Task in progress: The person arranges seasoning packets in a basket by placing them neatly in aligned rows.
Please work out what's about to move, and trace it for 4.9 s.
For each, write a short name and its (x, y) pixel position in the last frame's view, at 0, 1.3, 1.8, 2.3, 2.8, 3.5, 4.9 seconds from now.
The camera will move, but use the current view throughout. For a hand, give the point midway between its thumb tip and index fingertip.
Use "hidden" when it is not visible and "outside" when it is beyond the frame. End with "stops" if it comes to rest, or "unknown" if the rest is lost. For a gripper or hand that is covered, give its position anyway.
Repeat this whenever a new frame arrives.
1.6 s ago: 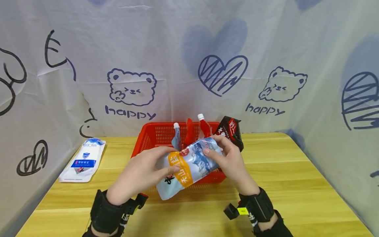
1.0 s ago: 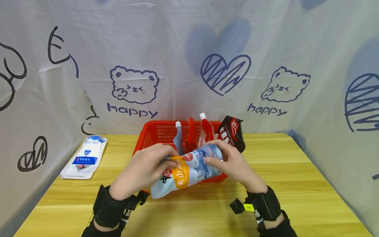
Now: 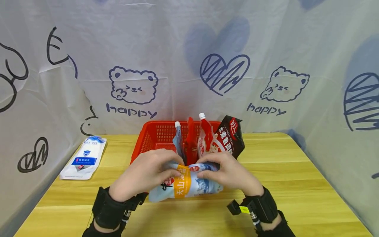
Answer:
light blue salt pouch with orange band: (187, 182) (189, 166) (190, 174) (188, 173) (182, 180) (171, 176) (164, 150)
left hand: (181, 168) (172, 150) (177, 157) (176, 151) (174, 153) (159, 152) (162, 130)
right hand: (194, 169) (195, 163) (188, 170) (187, 165) (179, 168) (190, 164) (191, 170)

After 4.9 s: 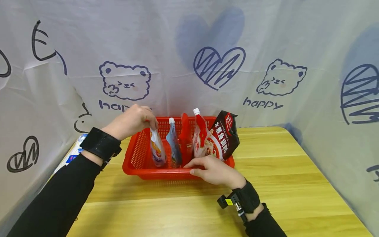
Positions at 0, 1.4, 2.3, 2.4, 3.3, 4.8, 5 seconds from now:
white salt pouch with blue band: (72, 157) (72, 157) (83, 157) (83, 156) (92, 156) (114, 134) (125, 136)
left hand: (155, 127) (156, 126) (82, 144) (83, 147) (89, 152) (106, 128) (116, 129)

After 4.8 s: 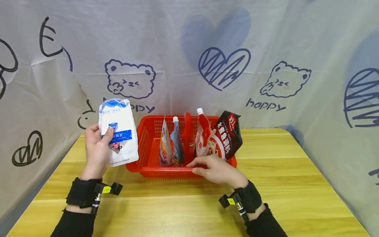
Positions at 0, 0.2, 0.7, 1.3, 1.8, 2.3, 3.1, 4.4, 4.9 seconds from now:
white salt pouch with blue band: (118, 132) (130, 134) (159, 147) (181, 167) (187, 178) (188, 169) (183, 177) (184, 156) (180, 159)
left hand: (110, 125) (121, 126) (149, 136) (172, 152) (185, 162) (180, 158) (178, 164) (169, 146) (167, 146)
right hand: (188, 166) (188, 166) (189, 165) (199, 138) (193, 144) (200, 139) (195, 153) (198, 148) (196, 151)

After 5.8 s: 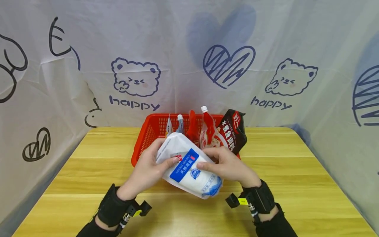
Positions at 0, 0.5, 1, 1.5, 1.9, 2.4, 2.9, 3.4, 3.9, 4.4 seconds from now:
white salt pouch with blue band: (189, 167) (188, 163) (183, 175) (180, 174) (174, 163) (151, 142) (147, 134) (152, 139) (157, 146) (155, 147)
left hand: (177, 149) (173, 146) (175, 156) (173, 158) (164, 146) (146, 121) (144, 116) (149, 122) (153, 130) (150, 129)
right hand: (194, 160) (194, 157) (188, 170) (187, 170) (191, 163) stops

